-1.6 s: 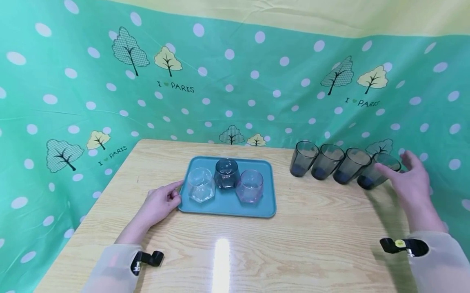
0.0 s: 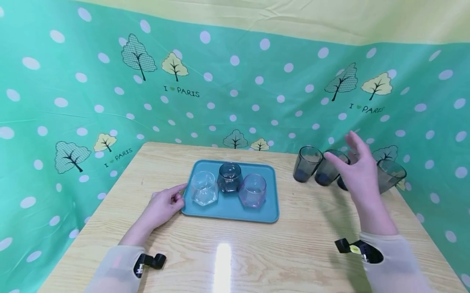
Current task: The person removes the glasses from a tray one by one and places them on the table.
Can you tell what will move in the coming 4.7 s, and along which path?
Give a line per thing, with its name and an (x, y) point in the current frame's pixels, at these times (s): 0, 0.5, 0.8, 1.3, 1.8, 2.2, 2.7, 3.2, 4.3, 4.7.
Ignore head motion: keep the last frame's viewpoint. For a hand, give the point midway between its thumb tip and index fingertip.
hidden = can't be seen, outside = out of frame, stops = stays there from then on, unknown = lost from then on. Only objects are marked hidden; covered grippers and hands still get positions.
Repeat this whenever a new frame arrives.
right hand: (339, 140) (311, 141) (297, 144) (280, 153) (269, 160) (261, 168) (255, 174) (251, 179) (249, 185) (250, 186)

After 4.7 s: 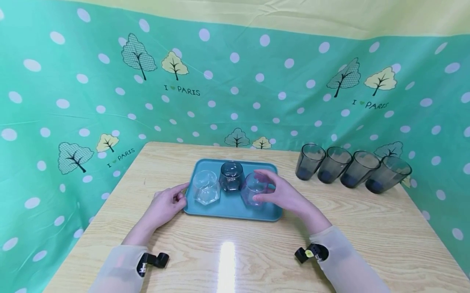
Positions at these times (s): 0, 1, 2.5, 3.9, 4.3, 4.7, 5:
purple faceted glass: (255, 189) (255, 189) (260, 185) (297, 180) (303, 182) (306, 184) (308, 185)
right hand: (251, 184) (251, 186) (257, 180) (297, 176) (302, 178) (306, 179) (308, 180)

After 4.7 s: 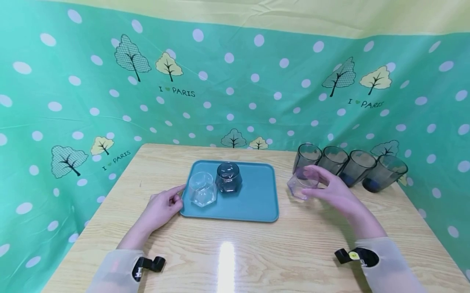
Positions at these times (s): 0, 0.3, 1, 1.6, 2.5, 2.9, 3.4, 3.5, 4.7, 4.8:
right hand: (303, 180) (305, 180) (307, 181) (306, 182) (307, 183) (307, 183) (308, 181) (309, 180) (291, 162) (285, 162)

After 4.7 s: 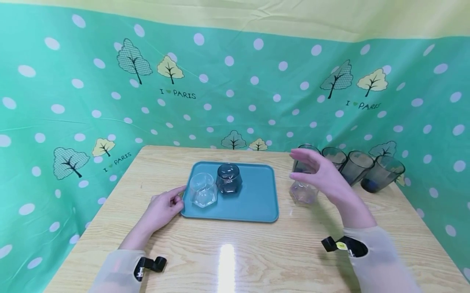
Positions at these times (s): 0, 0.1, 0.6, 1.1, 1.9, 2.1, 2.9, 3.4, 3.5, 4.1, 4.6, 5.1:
right hand: (290, 162) (285, 162) (256, 162) (237, 164) (229, 166) (228, 168) (226, 172) stops

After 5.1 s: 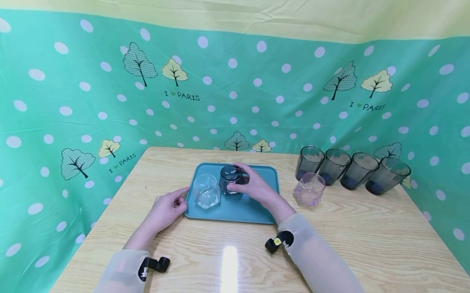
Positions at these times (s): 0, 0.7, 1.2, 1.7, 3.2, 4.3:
short dark faceted glass: (232, 180) (232, 180) (235, 178) (237, 173) (292, 158) (332, 165)
right hand: (227, 175) (229, 175) (231, 172) (234, 168) (292, 154) (335, 162)

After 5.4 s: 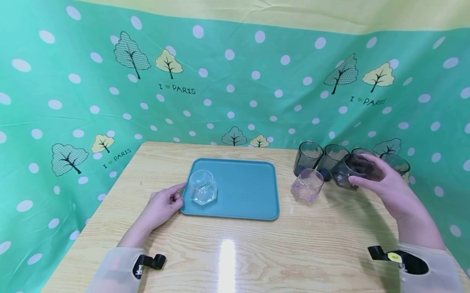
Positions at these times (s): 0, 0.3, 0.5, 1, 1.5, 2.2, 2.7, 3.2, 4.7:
short dark faceted glass: (352, 172) (350, 174) (349, 177) (347, 184) (343, 187) (340, 189) stops
right hand: (354, 167) (354, 169) (354, 171) (349, 180) (346, 184) (343, 186) (342, 186) (343, 186) (348, 180)

